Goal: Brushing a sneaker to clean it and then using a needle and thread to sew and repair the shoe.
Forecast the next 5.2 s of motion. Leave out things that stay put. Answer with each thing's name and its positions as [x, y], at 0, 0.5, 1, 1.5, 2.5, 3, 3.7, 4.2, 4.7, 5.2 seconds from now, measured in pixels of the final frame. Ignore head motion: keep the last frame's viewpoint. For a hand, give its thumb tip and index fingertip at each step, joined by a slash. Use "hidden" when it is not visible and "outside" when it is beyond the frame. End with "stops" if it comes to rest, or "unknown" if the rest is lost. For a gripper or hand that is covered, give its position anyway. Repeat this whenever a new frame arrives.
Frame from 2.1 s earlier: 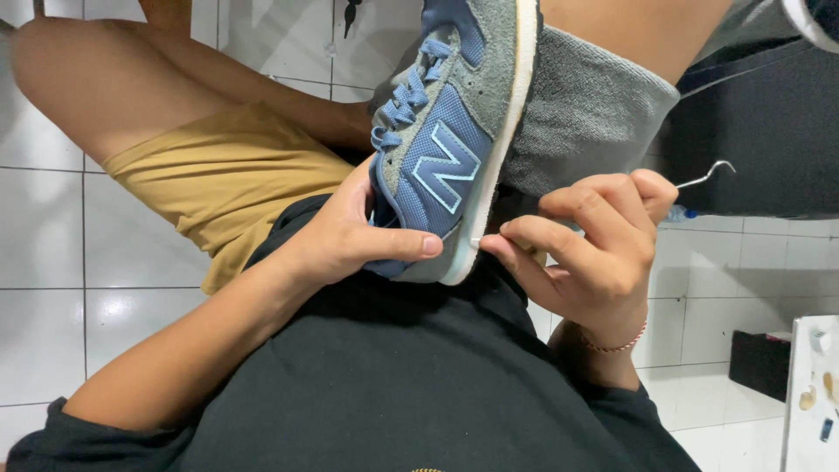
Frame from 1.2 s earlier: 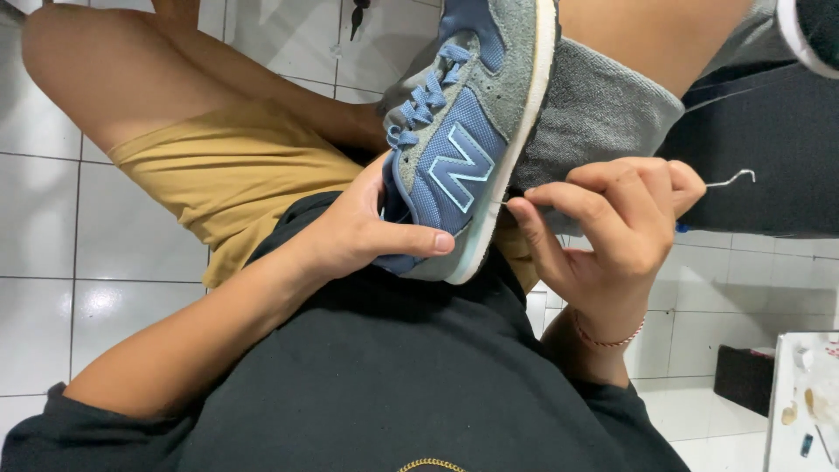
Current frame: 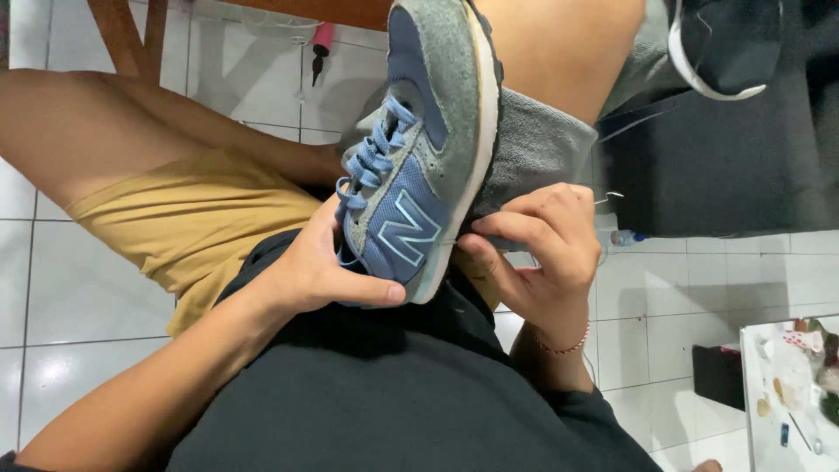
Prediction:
blue and gray sneaker: [419, 164] [455, 174] [419, 168] [251, 152] [178, 219] [58, 236] [181, 296] [169, 300] stops
thin metal hooked pick tool: [531, 220] [541, 248] [500, 255] [398, 238] [285, 152] [304, 139] [328, 156] [327, 154] stops
left hand: [402, 291]/[405, 188] [423, 304]/[415, 176] [431, 278]/[408, 160] [299, 251]/[278, 114] [223, 181]/[203, 64] outside/[93, 110] [198, 156]/[247, 178] [180, 189]/[244, 202] [176, 183]/[243, 199] [172, 185]/[241, 200]
right hand: [464, 233]/[483, 231] [476, 263]/[496, 250] [450, 304]/[452, 268] [373, 273]/[352, 199] [229, 205]/[227, 121] [280, 144]/[255, 146] [287, 205]/[298, 181] [287, 199]/[301, 178] [276, 187]/[290, 169] [278, 202]/[292, 176]

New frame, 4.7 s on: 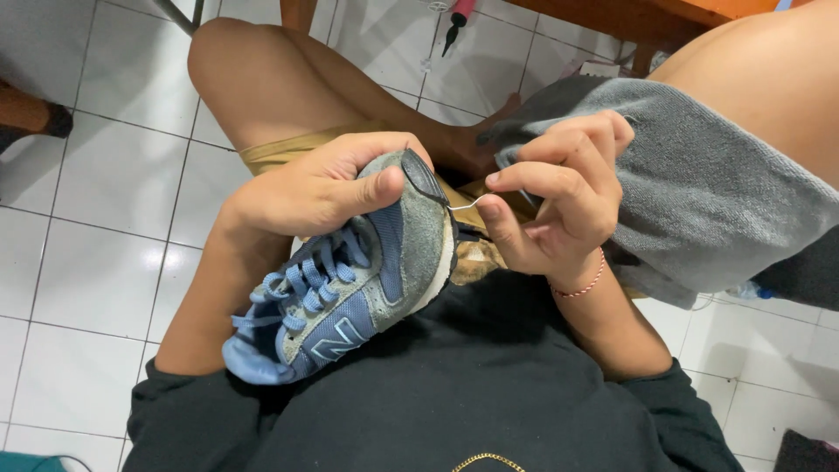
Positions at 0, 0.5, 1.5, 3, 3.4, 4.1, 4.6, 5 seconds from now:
thin metal hooked pick tool: [544, 167] [544, 171] [542, 177] [545, 188] stops
right hand: [488, 201]/[495, 180] [486, 217]/[494, 187] [486, 218]/[492, 193] [474, 236]/[487, 215] stops

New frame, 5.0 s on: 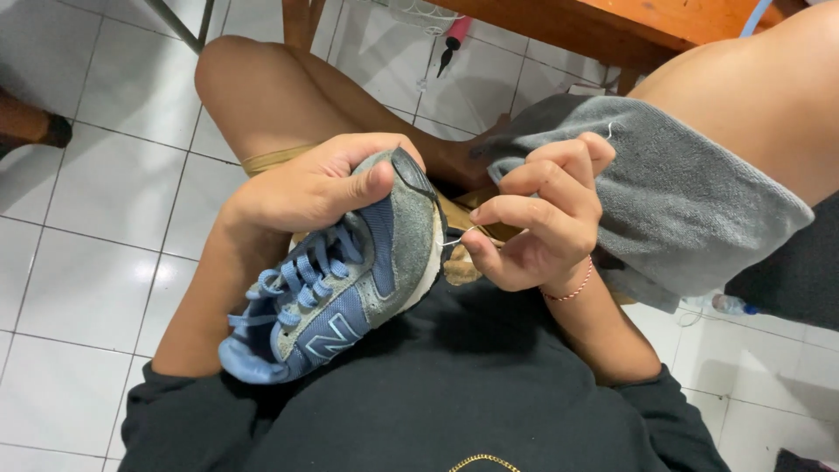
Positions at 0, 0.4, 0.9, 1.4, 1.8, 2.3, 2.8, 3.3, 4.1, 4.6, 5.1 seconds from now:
blue and gray sneaker: [345, 282] [350, 284] [340, 280] [343, 280] [342, 279] [341, 278] [343, 278] [342, 275] [369, 183] outside outside
thin metal hooked pick tool: [530, 190] [533, 190] [535, 192] [536, 194] [538, 195] [534, 195] [539, 192] [538, 190] [510, 189] outside outside
left hand: [388, 175]/[412, 196] [393, 180]/[417, 196] [386, 177]/[421, 192] [385, 175]/[421, 192] [386, 177]/[421, 192] [385, 175]/[419, 193] [389, 176]/[419, 191] [387, 173]/[418, 190] outside/[355, 28] outside outside
right hand: [468, 236]/[479, 219] [471, 239]/[482, 217] [469, 237]/[481, 215] [465, 239]/[479, 215] [465, 240]/[481, 214] [465, 241]/[479, 217] [466, 239]/[481, 213] [466, 238]/[481, 213] [463, 222]/[475, 194] outside outside

